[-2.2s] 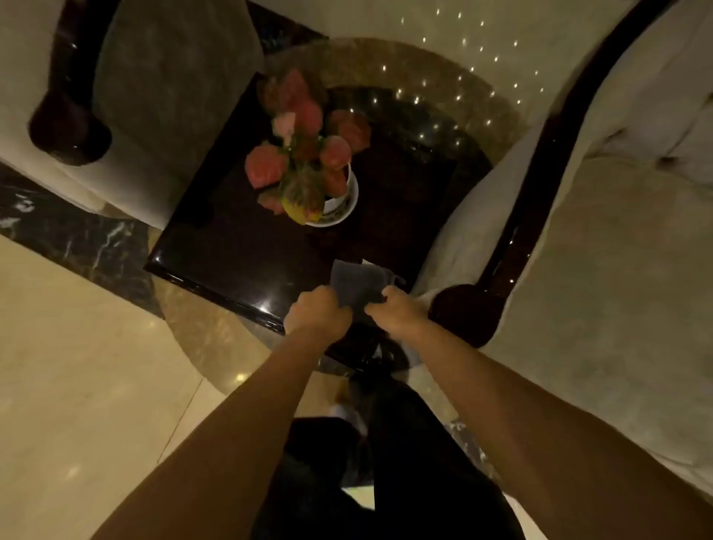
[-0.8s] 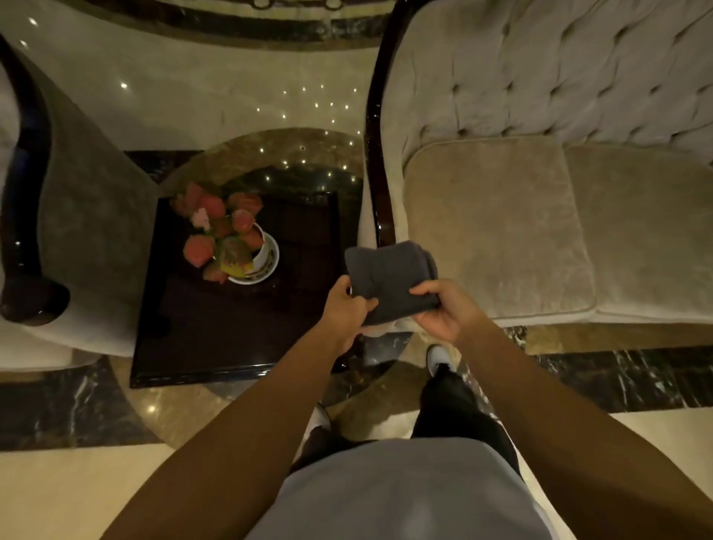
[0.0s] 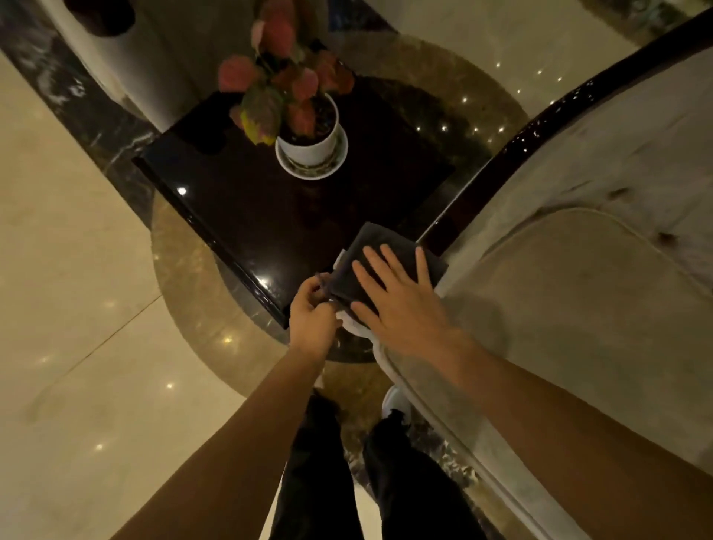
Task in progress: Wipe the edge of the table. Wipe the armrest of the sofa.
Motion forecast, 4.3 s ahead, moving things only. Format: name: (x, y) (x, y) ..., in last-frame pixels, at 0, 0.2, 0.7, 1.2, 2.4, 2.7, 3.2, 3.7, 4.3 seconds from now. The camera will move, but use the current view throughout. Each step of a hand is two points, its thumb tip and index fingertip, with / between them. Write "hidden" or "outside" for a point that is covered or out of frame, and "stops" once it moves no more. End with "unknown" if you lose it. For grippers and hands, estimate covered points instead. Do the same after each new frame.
dark gray folded rag: (381, 264) (372, 260) (397, 264) (426, 237) (496, 163) (485, 166) (579, 90) (636, 59) outside
left hand: (333, 307)/(337, 279) (326, 289)/(340, 278) (339, 282)/(344, 264) (379, 280)/(346, 259) (397, 254)/(389, 265) (399, 255)/(389, 268) (540, 147)/(506, 142) (568, 129)/(548, 107) (583, 115)/(566, 100)
right hand: (356, 303)/(362, 264) (340, 276)/(351, 239) (360, 309)/(378, 265) (389, 258)/(404, 262) (503, 159)/(498, 139) (480, 188)/(483, 162) (572, 91)/(573, 82) (623, 63)/(630, 47) outside

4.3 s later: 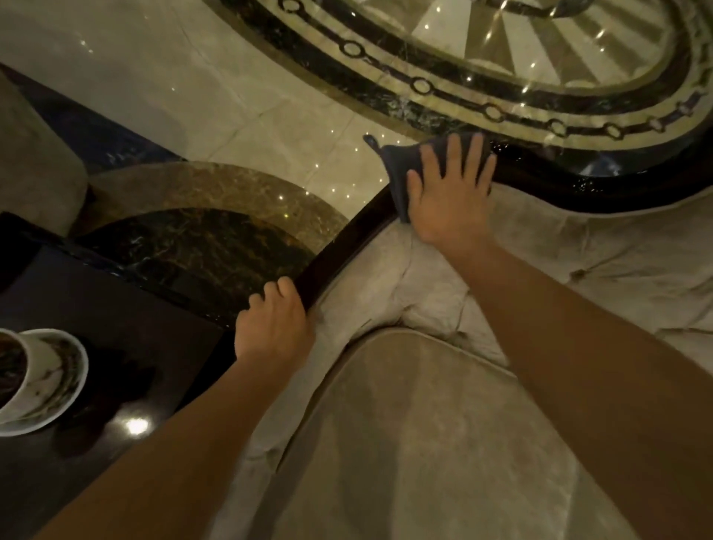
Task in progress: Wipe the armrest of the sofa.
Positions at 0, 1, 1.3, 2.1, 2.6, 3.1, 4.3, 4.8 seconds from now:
dark gray folded rag: (423, 173) (556, 183) (593, 196) outside outside outside outside outside
left hand: (307, 306)/(286, 293) (460, 184)/(412, 169) (513, 184)/(479, 137) outside outside outside outside outside
right hand: (417, 174)/(433, 150) (578, 201)/(587, 161) (620, 221)/(613, 189) outside outside outside outside unknown

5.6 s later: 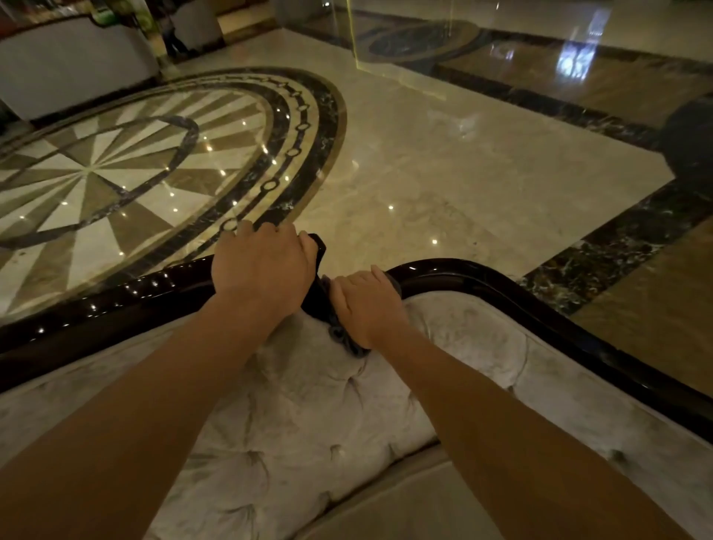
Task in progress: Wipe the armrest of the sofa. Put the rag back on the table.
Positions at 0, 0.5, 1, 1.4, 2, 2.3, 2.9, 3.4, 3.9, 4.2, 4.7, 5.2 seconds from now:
dark gray folded rag: (348, 314) (407, 286) (510, 308) (614, 383) outside outside outside outside outside outside outside hidden
left hand: (300, 236)/(281, 242) (381, 305)/(347, 300) (450, 281)/(419, 256) (600, 362)/(593, 326) outside outside outside outside outside outside outside unknown
right hand: (336, 283)/(343, 302) (397, 271)/(410, 268) (511, 297)/(527, 290) (622, 382)/(639, 356) outside outside outside outside outside outside outside unknown

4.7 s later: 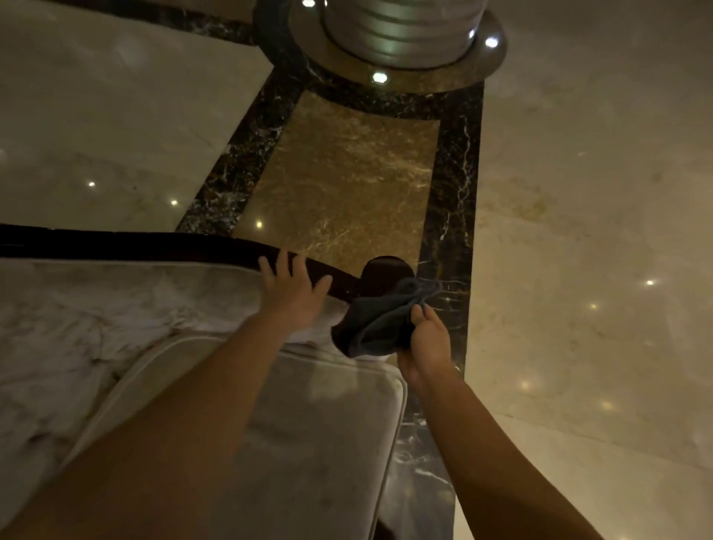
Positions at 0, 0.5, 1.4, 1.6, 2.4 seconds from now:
dark gray folded rag: (379, 321) outside hidden hidden hidden
left hand: (325, 275)/(301, 256) outside unknown
right hand: (413, 310)/(403, 297) (247, 479)/(199, 493) unknown

